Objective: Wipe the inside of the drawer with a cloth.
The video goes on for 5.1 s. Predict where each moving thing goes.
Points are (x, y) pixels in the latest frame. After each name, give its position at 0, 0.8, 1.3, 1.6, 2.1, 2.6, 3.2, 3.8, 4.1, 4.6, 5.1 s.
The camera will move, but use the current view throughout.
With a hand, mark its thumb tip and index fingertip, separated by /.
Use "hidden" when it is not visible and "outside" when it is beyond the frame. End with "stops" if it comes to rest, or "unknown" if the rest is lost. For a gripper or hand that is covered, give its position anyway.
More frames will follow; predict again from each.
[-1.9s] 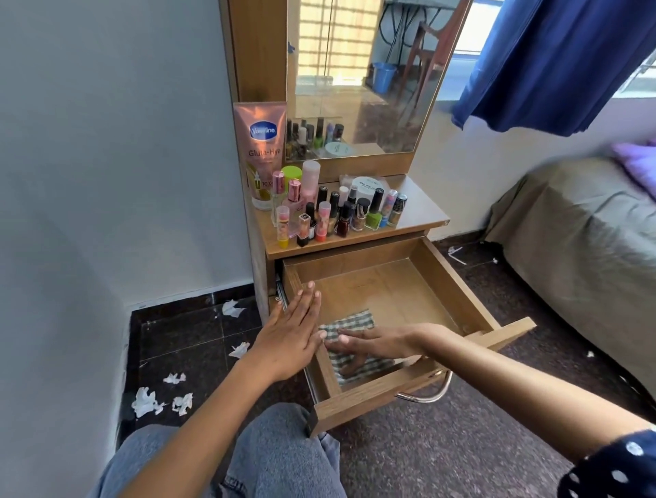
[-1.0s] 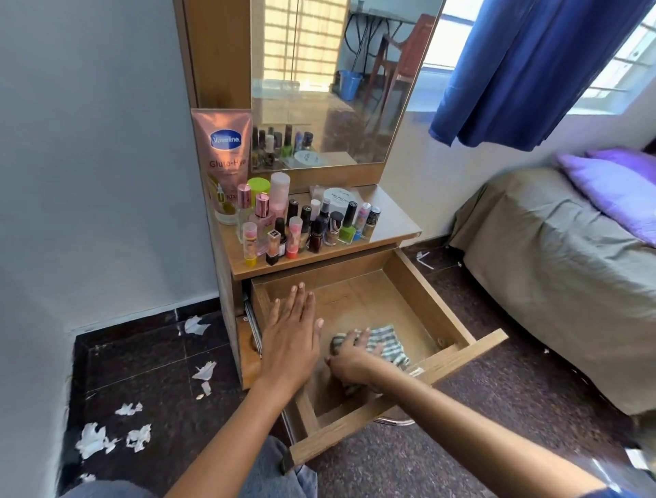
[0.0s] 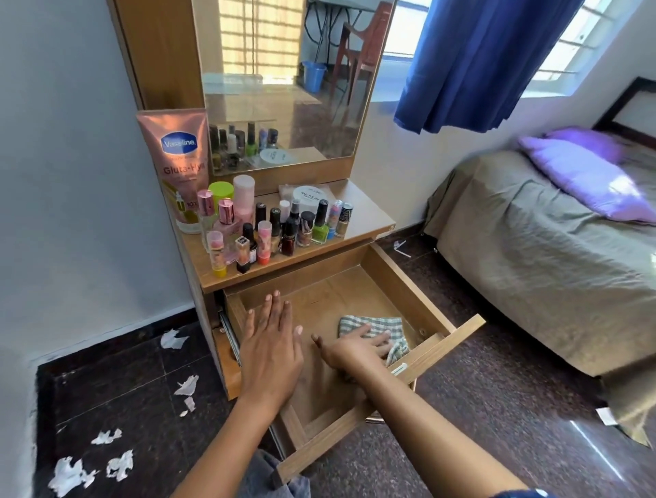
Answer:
green checked cloth: (374, 337) (388, 314) (380, 310) (360, 289) (389, 326) (355, 284) (406, 266) (370, 293) (353, 293) (305, 345) (409, 291)
left hand: (297, 326)/(284, 304) (299, 325)/(285, 307) (302, 326)/(287, 306) (303, 324)/(288, 302) (303, 326)/(289, 300) (303, 324)/(290, 298) (330, 321)/(314, 297) (294, 325)/(283, 303) (285, 327)/(274, 307) (279, 326)/(271, 300) (309, 307)/(304, 277)
right hand: (313, 334)/(372, 323) (322, 312)/(370, 298) (324, 305)/(368, 292) (315, 298)/(346, 273) (342, 329)/(385, 303) (328, 295)/(345, 271) (408, 235)/(400, 250) (380, 265)/(380, 266) (340, 297)/(337, 289) (309, 359)/(290, 355) (409, 273)/(392, 274)

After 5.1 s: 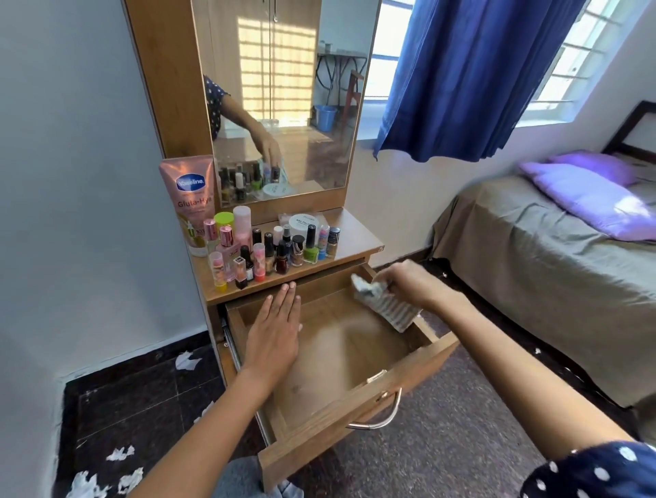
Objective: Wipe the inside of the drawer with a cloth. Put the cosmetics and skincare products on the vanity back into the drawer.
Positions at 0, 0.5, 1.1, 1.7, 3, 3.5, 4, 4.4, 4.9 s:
green checked cloth: (387, 303) (347, 224) stops
yellow lip balm with pink cap: (218, 272) (218, 272) (218, 272) (218, 272) (216, 267) (258, 321) (257, 324) (250, 322) (250, 322)
left hand: (298, 319)/(295, 292) (344, 291)/(339, 256) (340, 289)/(336, 256) (278, 335)/(268, 305) (225, 277)/(218, 258) (259, 328)/(257, 302) (217, 332)/(216, 313) (224, 296)/(215, 265) (247, 279)/(235, 259)
right hand: (391, 288)/(376, 290) (357, 243)/(344, 234) (345, 240)/(342, 227) (287, 336)/(282, 334) (282, 329)/(275, 321) (257, 342)/(259, 328) (260, 333)/(257, 330) (270, 329)/(263, 313) (267, 308)/(267, 301)

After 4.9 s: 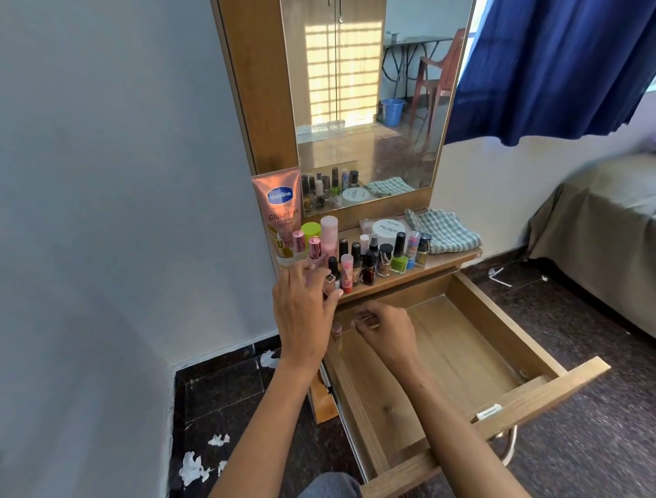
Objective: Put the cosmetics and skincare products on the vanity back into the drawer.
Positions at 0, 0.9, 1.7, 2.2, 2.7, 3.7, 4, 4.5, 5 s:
peach lipstick with black base: (330, 284) (363, 328) (347, 337) (347, 338) (347, 338) hidden hidden hidden hidden
coral pink lip balm: (346, 273) (346, 273) (346, 273) (346, 273) (358, 285) (357, 327) hidden hidden hidden
left hand: (336, 291)/(323, 271) (334, 327)/(332, 301) (326, 341)/(328, 311) (333, 286)/(328, 246) (358, 283)/(355, 276) (352, 359)/(346, 338) (358, 358)/(358, 328) (360, 363)/(360, 341) (355, 356)/(355, 323)
right hand: (354, 320)/(353, 313) (356, 345)/(362, 335) (349, 345)/(346, 338) (362, 315)/(362, 310) (353, 304)/(361, 280) (358, 333)/(356, 330) (362, 328)/(357, 326) (420, 279)/(430, 255) (412, 259)/(425, 240)

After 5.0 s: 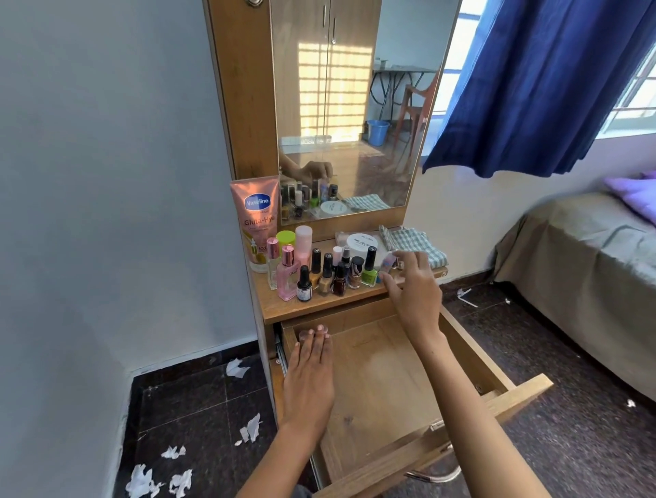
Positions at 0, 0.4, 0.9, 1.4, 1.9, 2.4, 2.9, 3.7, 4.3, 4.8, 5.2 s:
blue lip balm with lilac cap: (385, 267) (378, 303) (336, 341) (333, 336) (335, 335) hidden hidden hidden hidden hidden hidden
dark blue bottle with clear cap: (345, 263) (345, 263) (345, 263) (345, 263) (345, 263) (345, 263) (347, 262) (360, 278) (348, 342) (346, 331) (342, 328)
left hand: (320, 365)/(323, 332) (323, 353)/(325, 320) (319, 370)/(326, 348) (318, 371)/(325, 350) (319, 372)/(329, 348) (326, 369)/(340, 327) (325, 364)/(338, 328) (325, 372)/(335, 350) (322, 368)/(332, 341) stops
right hand: (381, 273)/(395, 256) (374, 301)/(384, 291) (340, 338)/(334, 331) (335, 334)/(329, 328) (337, 337)/(330, 328) (356, 319)/(352, 312) (351, 260)/(343, 240) (380, 272)/(379, 259) (356, 330)/(348, 323) (354, 332)/(347, 321) (345, 338)/(341, 324)

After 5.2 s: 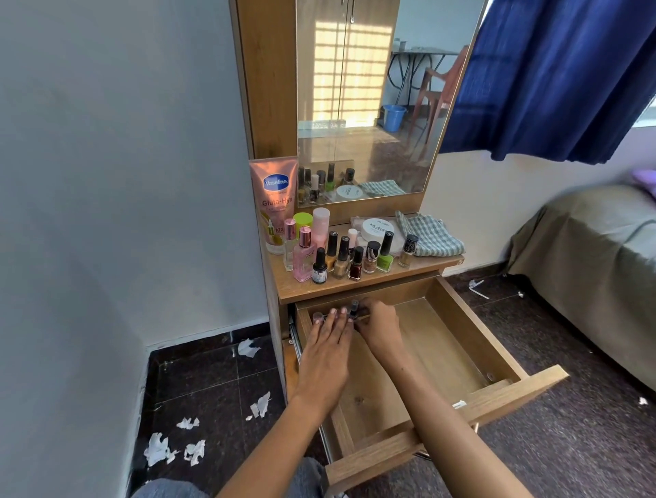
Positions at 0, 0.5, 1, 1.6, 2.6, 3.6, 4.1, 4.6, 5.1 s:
small black bottle with white label: (320, 266) (320, 266) (321, 264) (343, 325) (323, 342) stops
dark red nail polish: (356, 265) (356, 265) (356, 265) (356, 265) (356, 265) (352, 332) (336, 340) stops
left hand: (334, 347)/(348, 320) (307, 294)/(300, 256) (318, 278)/(319, 251) (337, 327)/(338, 309) (318, 346)/(319, 320) (322, 344)/(322, 319) (323, 344)/(322, 320) (326, 341)/(328, 313) (340, 351)/(333, 340)
right hand: (357, 322)/(353, 308) (349, 326)/(346, 315) (348, 320)/(346, 312) (332, 341)/(334, 322) (345, 335)/(340, 329) (351, 329)/(352, 314) (342, 339)/(332, 326) (342, 312)/(342, 307) (339, 257)/(350, 249)

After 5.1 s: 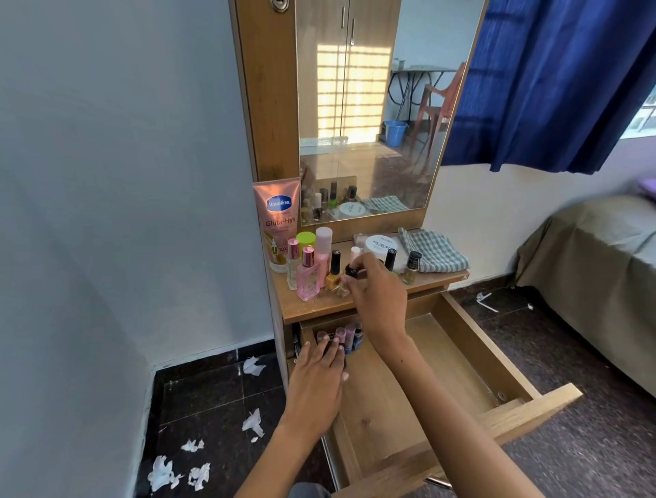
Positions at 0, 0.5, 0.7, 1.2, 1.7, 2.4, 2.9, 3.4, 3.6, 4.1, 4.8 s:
beige nail polish with black cap: (346, 281) (365, 352) (361, 350) (355, 354) stops
mustard nail polish with black cap: (333, 271) (333, 271) (333, 271) (333, 271) (333, 271) hidden hidden (384, 341) (375, 345) (367, 349) (368, 348)
left hand: (346, 373)/(339, 360) (339, 376)/(338, 363) (340, 375)/(337, 364) (338, 381)/(338, 355) (342, 332)/(348, 293) (353, 305)/(364, 276) (368, 325)/(378, 310) (348, 366)/(349, 341) (342, 379)/(351, 348) (335, 375)/(348, 345) (367, 289)/(374, 254)
right hand: (342, 277)/(354, 268) (361, 350)/(361, 336) (358, 344)/(364, 336) (351, 335)/(358, 341) (368, 322)/(370, 342) (374, 317)/(374, 337) (360, 334)/(362, 315) (371, 344)/(381, 340) (371, 347)/(372, 345) (387, 360)/(371, 336) (393, 336)/(382, 323)

